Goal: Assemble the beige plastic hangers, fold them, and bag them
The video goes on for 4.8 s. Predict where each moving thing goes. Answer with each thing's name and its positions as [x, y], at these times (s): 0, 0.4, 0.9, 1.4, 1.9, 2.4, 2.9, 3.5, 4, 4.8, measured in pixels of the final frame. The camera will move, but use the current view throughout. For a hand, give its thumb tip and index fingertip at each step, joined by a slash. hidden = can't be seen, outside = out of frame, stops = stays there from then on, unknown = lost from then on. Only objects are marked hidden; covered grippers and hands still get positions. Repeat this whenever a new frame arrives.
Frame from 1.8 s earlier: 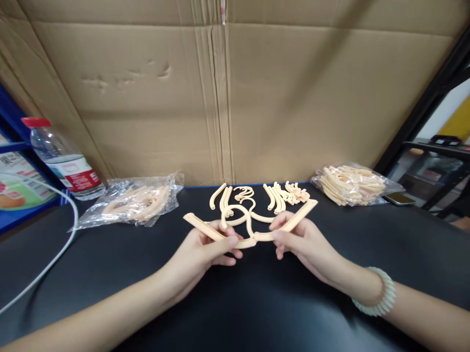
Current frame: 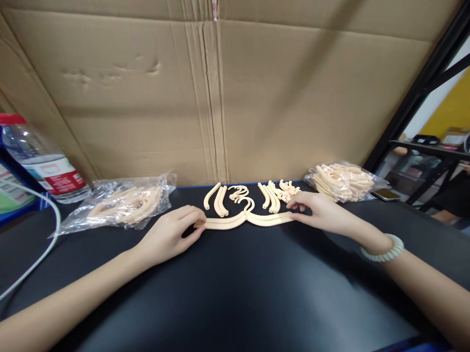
curved beige hanger arm: [210, 195] [210, 195] [210, 195] [210, 195] [210, 195] [210, 195] [210, 195] [212, 191] [213, 188] [218, 234]
beige hanger hook: hidden hidden hidden hidden hidden hidden hidden [234, 190] [240, 179] [263, 198]
left hand: [201, 227]/[205, 227] [201, 228]/[206, 222] [202, 225]/[202, 223] [200, 225]/[198, 226] [197, 224]/[198, 229] [203, 225]/[209, 221] [201, 210]/[205, 210] [214, 194]/[211, 189] [211, 194]/[210, 187] [235, 239]/[224, 237]
right hand: [291, 215]/[289, 212] [290, 219]/[284, 217] [291, 219]/[286, 219] [292, 220]/[287, 220] [295, 222]/[288, 220] [294, 221]/[288, 219] [285, 207]/[280, 204] [229, 199]/[232, 193] [252, 171]/[246, 173] [259, 216]/[267, 218]

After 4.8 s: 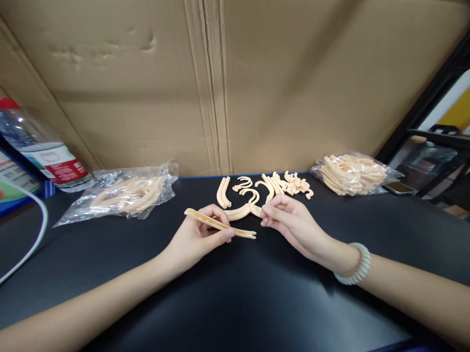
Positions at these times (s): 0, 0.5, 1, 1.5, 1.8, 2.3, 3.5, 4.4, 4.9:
curved beige hanger arm: [220, 226] [218, 227] [214, 224] [215, 230] [215, 237] [217, 242] [218, 228] [213, 219] [205, 221]
beige hanger hook: [267, 190] [262, 192] [271, 203] [262, 208] [262, 209] [265, 210] [263, 209] [261, 214] [247, 209]
left hand: [237, 231]/[225, 230] [236, 231]/[224, 229] [232, 227]/[221, 226] [234, 234]/[222, 234] [234, 238]/[221, 237] [238, 245]/[223, 246] [237, 228]/[224, 233] [243, 231]/[233, 227] [238, 230]/[223, 225]
right hand: [263, 208]/[271, 210] [259, 218]/[264, 203] [254, 225]/[254, 223] [253, 229]/[255, 230] [252, 228]/[256, 230] [250, 230]/[258, 229] [251, 225]/[255, 233] [272, 200]/[269, 208] [277, 200]/[265, 202]

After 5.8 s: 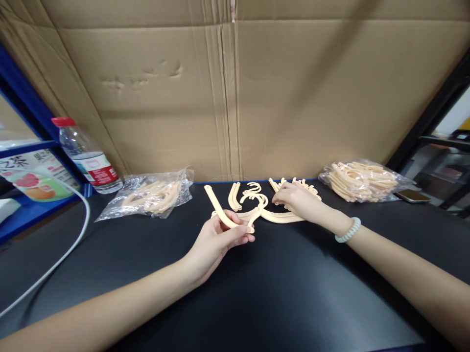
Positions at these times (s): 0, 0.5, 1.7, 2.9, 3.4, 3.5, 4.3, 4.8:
curved beige hanger arm: [222, 215] [223, 216] [224, 216] [224, 219] [227, 220] [233, 221] [231, 220] [231, 215]
beige hanger hook: [261, 206] [257, 207] [256, 208] [255, 211] [254, 215] [260, 217] [249, 221] [258, 213]
curved beige hanger arm: [278, 193] [285, 182] [277, 193] [271, 197] [276, 206] [273, 209] [274, 216] [276, 213]
left hand: [253, 228]/[240, 223] [253, 228]/[242, 226] [256, 232]/[248, 227] [256, 237]/[247, 230] [258, 241]/[249, 233] [260, 246]/[252, 235] [259, 244]/[249, 236] [260, 241]/[249, 234]
right hand: [279, 199]/[273, 205] [295, 173]/[293, 172] [280, 230]/[252, 213] [275, 205]/[267, 213] [263, 225]/[263, 224] [262, 230]/[261, 226] [258, 240]/[261, 239] [256, 233]/[261, 234]

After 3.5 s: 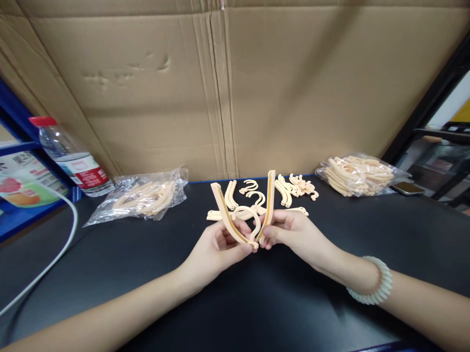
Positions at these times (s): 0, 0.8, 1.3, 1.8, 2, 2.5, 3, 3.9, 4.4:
curved beige hanger arm: [228, 222] [226, 221] [226, 216] [211, 207] [215, 214] [233, 229] [237, 227] [236, 221] [237, 220]
beige hanger hook: [256, 217] [245, 222] [254, 212] [233, 197] [245, 199] [256, 202] [258, 201] [255, 197] [255, 197]
curved beige hanger arm: [269, 208] [269, 215] [273, 212] [264, 227] [275, 229] [286, 226] [285, 225] [280, 218] [281, 218]
left hand: [256, 247]/[248, 236] [255, 245]/[245, 236] [256, 242]/[245, 234] [234, 217]/[229, 214] [232, 217]/[227, 212] [221, 230]/[219, 232] [222, 225]/[224, 229] [217, 218]/[219, 220] [220, 220]/[223, 221]
right hand: [258, 230]/[257, 226] [254, 241]/[258, 239] [252, 234]/[258, 234] [292, 227]/[287, 221] [301, 227]/[296, 227] [313, 222]/[309, 223] [312, 220]/[307, 223] [306, 212]/[305, 213] [308, 212]/[307, 213]

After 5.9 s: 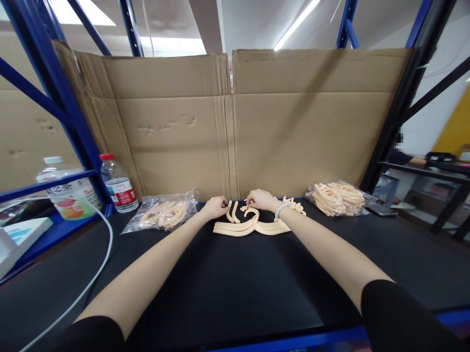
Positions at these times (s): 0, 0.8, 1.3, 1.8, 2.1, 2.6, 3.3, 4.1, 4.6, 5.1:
curved beige hanger arm: [228, 210] [230, 200] [240, 237] [237, 232] [236, 233] [239, 237] [241, 244] [234, 233] [229, 229] [229, 229]
beige hanger hook: [246, 206] [280, 193] [260, 207] [269, 213] [270, 218] [264, 216] [266, 219] [262, 226] [252, 220] [253, 219]
left hand: [230, 207]/[229, 203] [231, 202]/[233, 196] [243, 236]/[241, 237] [240, 233]/[238, 233] [238, 235]/[239, 235] [240, 240]/[241, 239] [244, 246]/[245, 243] [256, 245]/[250, 243] [249, 237]/[243, 239] [250, 238]/[244, 239]
right hand: [246, 205]/[245, 201] [278, 195]/[277, 196] [266, 221]/[264, 217] [262, 229]/[264, 223] [261, 232]/[260, 231] [260, 230]/[262, 236] [259, 231]/[265, 235] [253, 243]/[256, 242] [277, 215]/[272, 216] [274, 217]/[271, 221]

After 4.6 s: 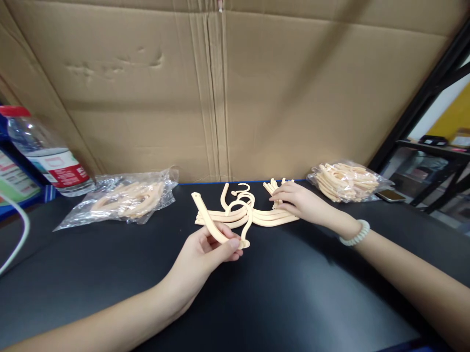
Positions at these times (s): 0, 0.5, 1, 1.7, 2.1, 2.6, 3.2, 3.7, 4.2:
beige hanger hook: [248, 215] [251, 215] [250, 214] [250, 215] [249, 221] [244, 223] [231, 232] [231, 232] [231, 236]
curved beige hanger arm: [269, 190] [270, 189] [273, 185] [260, 194] [269, 214] [271, 214] [270, 219] [270, 221] [267, 225]
left hand: [243, 239]/[234, 240] [244, 241]/[236, 241] [245, 242]/[235, 241] [247, 246]/[234, 241] [247, 249]/[232, 243] [248, 248]/[231, 243] [251, 253]/[240, 247] [252, 256]/[240, 249] [251, 259]/[241, 252]
right hand: [277, 203]/[270, 204] [273, 204]/[268, 208] [297, 175]/[289, 176] [264, 223]/[258, 210] [253, 243]/[250, 239] [252, 247]/[250, 244] [253, 248]/[252, 247] [253, 249]/[248, 249] [251, 255]/[251, 252]

